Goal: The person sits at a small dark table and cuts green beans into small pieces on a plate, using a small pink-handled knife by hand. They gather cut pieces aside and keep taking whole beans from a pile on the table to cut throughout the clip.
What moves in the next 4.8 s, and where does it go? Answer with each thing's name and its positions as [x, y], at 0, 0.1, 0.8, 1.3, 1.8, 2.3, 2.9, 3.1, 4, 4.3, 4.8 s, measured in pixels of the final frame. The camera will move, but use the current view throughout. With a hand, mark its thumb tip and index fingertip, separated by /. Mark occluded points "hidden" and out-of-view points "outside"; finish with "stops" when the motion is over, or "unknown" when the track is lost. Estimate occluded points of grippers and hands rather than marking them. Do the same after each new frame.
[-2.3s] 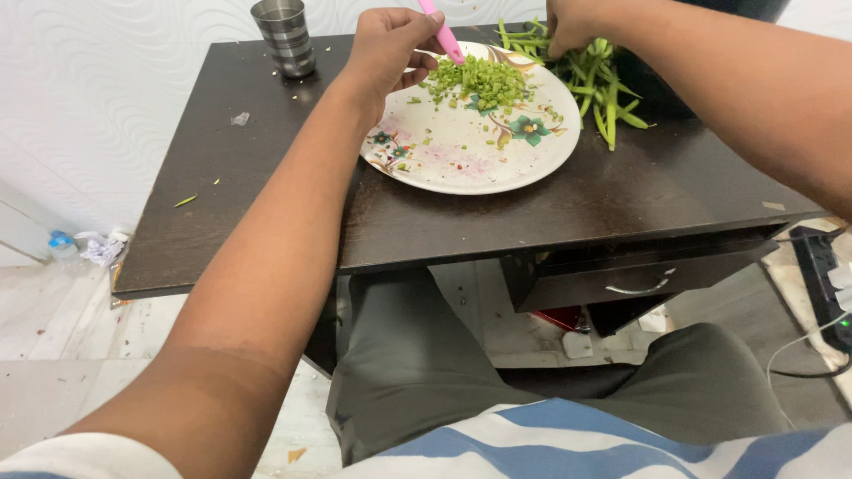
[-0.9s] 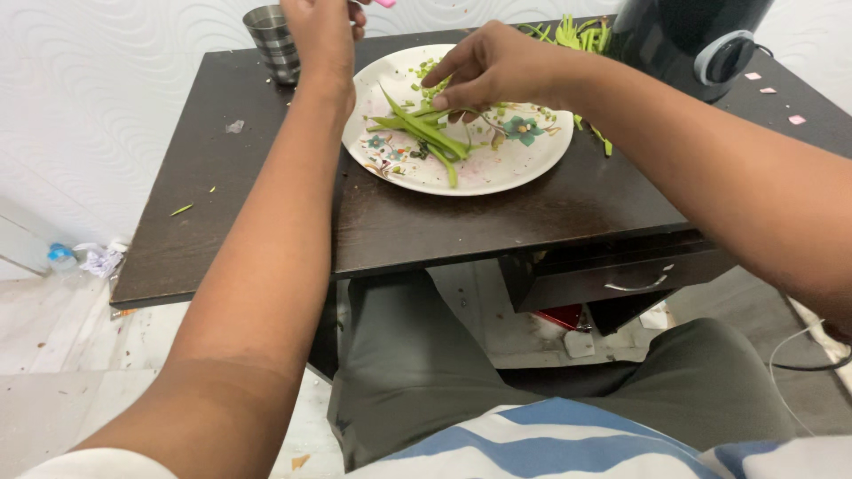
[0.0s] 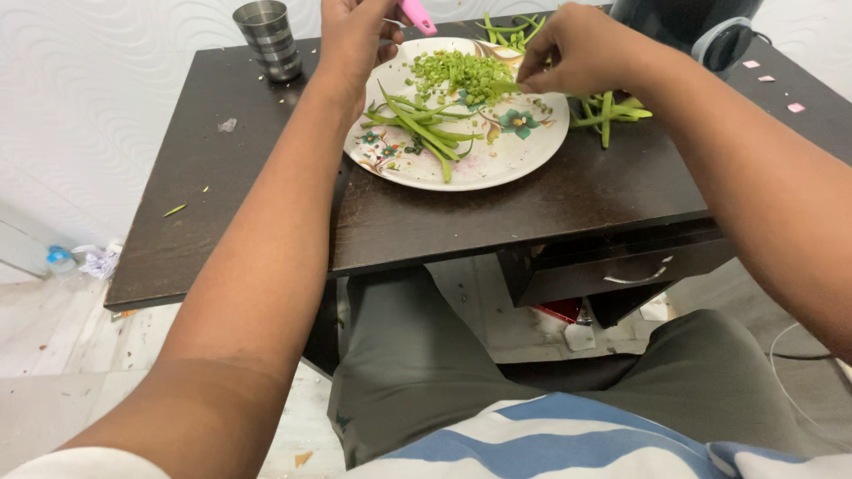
small pink-handled knife: [410, 8] [412, 9] [500, 38] [539, 94] [543, 94] [522, 95] [535, 73] [542, 66] [543, 59] [566, 39] [547, 68]
handful of whole green beans: [423, 129] [423, 129] [423, 129] [429, 141] [408, 134] [411, 145] stops
single green bean: hidden hidden hidden hidden hidden [416, 98] [474, 87] [463, 64] [438, 34] [430, 32] [427, 30]
left hand: outside/[397, 6] outside/[401, 10] [464, 70]/[448, 75] [437, 126]/[431, 95] [404, 150]/[402, 128] [410, 115]/[411, 104] [461, 102]/[462, 87] [447, 83]/[446, 68] [426, 33]/[425, 40] [421, 24]/[420, 30] [420, 19]/[418, 24]
right hand: [527, 89]/[524, 75] [500, 83]/[501, 71] [497, 31]/[487, 55] [541, 99]/[545, 87] [545, 99]/[551, 86] [526, 102]/[530, 91] [534, 75]/[543, 69] [543, 74]/[552, 62] [542, 65]/[539, 49] [565, 72]/[539, 53] [524, 102]/[534, 84]

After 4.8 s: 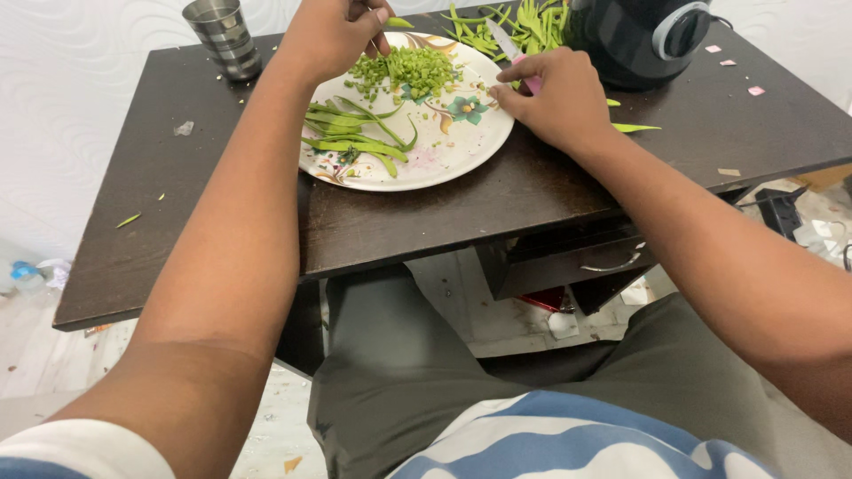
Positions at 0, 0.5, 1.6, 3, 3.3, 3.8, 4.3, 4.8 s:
small pink-handled knife: [515, 56] [522, 38] [497, 61] [495, 84] [500, 78] [496, 85] [495, 88] [482, 94]
single green bean: [394, 21] [399, 17] [430, 87] hidden hidden hidden hidden hidden
left hand: [385, 10]/[385, 15] [389, 8]/[386, 19] [421, 103]/[419, 84] [405, 71]/[404, 61] [429, 91]/[425, 82] [446, 88]/[434, 78] stops
right hand: [494, 91]/[504, 72] [503, 72]/[509, 53] [498, 69]/[498, 57] [497, 91]/[494, 72] [504, 81]/[498, 59] [502, 90]/[489, 76] [503, 95]/[489, 80] [495, 108]/[477, 96]

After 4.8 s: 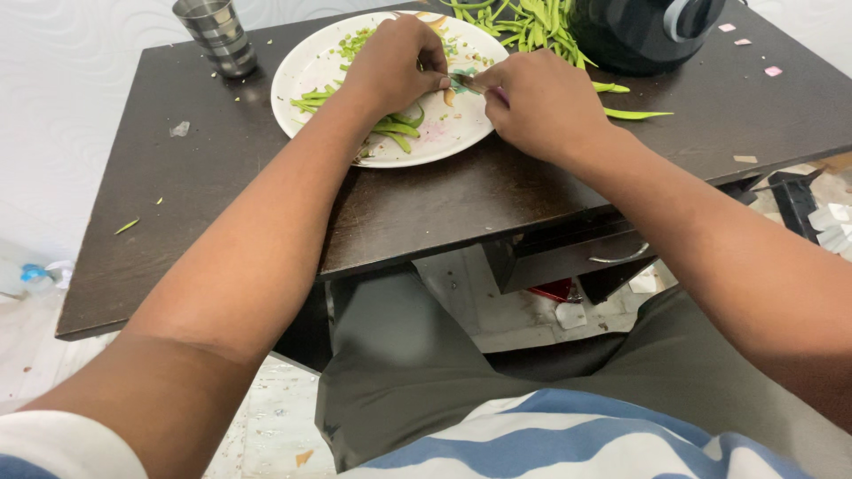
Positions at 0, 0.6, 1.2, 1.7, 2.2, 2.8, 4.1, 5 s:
small pink-handled knife: [481, 88] [498, 85] [526, 60] [512, 79] [516, 64] [509, 73] [498, 86] [475, 85]
single green bean: hidden hidden [446, 50] [448, 59] [420, 99] hidden hidden hidden
left hand: [447, 83]/[438, 74] [446, 79]/[442, 69] [433, 25]/[427, 31] [433, 33]/[415, 36] [414, 49]/[412, 39] [408, 95]/[412, 75] [432, 91]/[414, 83] [427, 78]/[419, 73]
right hand: [494, 101]/[476, 89] [516, 93]/[496, 83] [537, 70]/[526, 52] [517, 87]/[510, 69] [519, 68]/[514, 50] [512, 78]/[503, 59] [506, 91]/[496, 72] [487, 91]/[470, 79]

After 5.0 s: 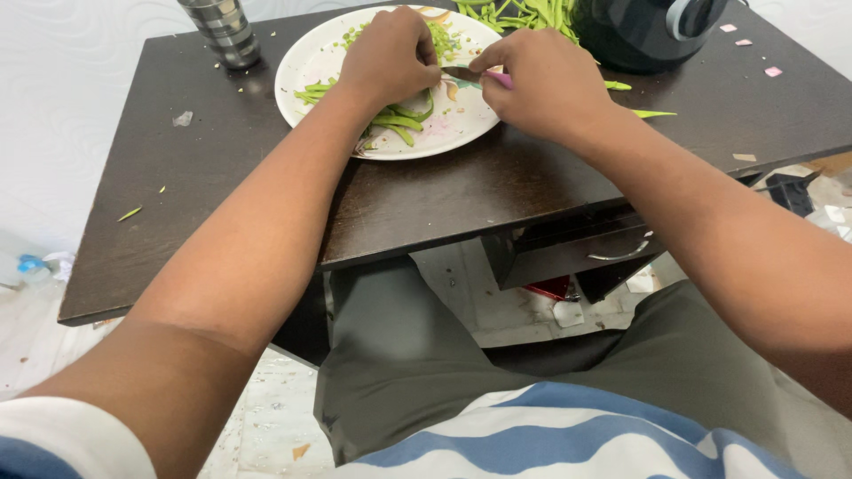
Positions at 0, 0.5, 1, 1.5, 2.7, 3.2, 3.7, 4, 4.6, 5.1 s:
small pink-handled knife: [481, 77] [454, 74] [468, 80] [494, 64] [477, 81] [466, 79] [475, 75] [460, 77] [481, 66] [498, 45]
left hand: [432, 69]/[424, 65] [429, 67]/[423, 66] [429, 68]/[423, 67] [435, 72]/[425, 65] [436, 75]/[426, 67] [434, 73]/[427, 67] [436, 73]/[426, 66] [435, 73]/[427, 67] [436, 56]/[427, 51] [424, 31]/[417, 33]
right hand: [492, 83]/[475, 71] [475, 84]/[461, 79] [488, 91]/[472, 84] [508, 74]/[491, 66] [488, 89]/[475, 77] [483, 95]/[475, 89] [488, 86]/[477, 76] [474, 89]/[470, 81] [494, 74]/[483, 59] [506, 54]/[500, 37]

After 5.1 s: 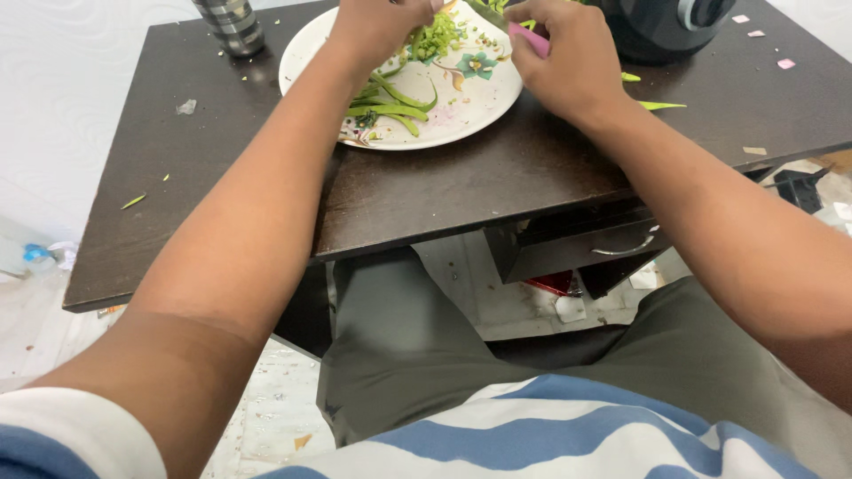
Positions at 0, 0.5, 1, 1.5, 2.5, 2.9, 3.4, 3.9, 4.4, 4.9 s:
small pink-handled knife: [510, 27] [509, 30] [510, 13] [507, 9] [504, 17] [500, 22] [500, 40] [453, 98] [502, 53] [501, 46]
left hand: [433, 11]/[426, 14] [446, 27]/outside outside outside outside outside outside unknown
right hand: [518, 36]/[512, 17] [520, 42]/[512, 16] [516, 31]/outside [522, 21]/outside [522, 27]/[510, 2] [509, 27]/[506, 11] [507, 45]/[507, 30] [459, 99]/[455, 85] [505, 53]/[502, 37] [509, 47]/[500, 26]

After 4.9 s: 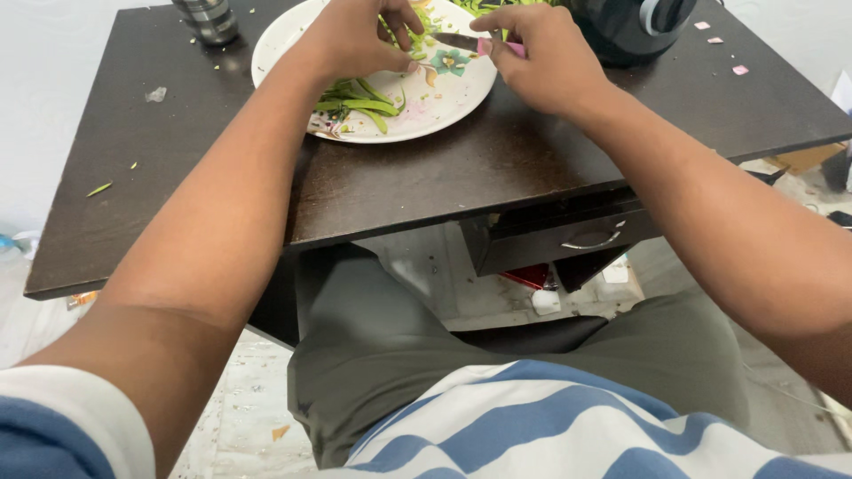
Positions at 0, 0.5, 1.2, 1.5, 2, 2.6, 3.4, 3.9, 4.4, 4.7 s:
small pink-handled knife: [478, 45] [474, 29] [474, 20] [476, 36] [468, 36] [459, 41] [445, 48] [424, 48] [450, 58] [462, 25]
single green bean: [387, 31] [383, 30] [418, 50] hidden hidden hidden hidden hidden hidden hidden
left hand: [408, 71]/[410, 35] [403, 73]/[407, 37] [406, 61]/[425, 41] [384, 43]/[412, 41] [409, 53]/[407, 37] [412, 47]/[402, 33] [400, 42]/[396, 35] stops
right hand: [486, 47]/[478, 25] [482, 33]/[474, 23] [483, 25]/[481, 17] [482, 40]/[471, 28] [472, 40]/[468, 19] [466, 45]/[457, 29] [455, 52]/[444, 40] [445, 64]/[449, 67] [463, 68]/[454, 54] [475, 36]/[478, 36]

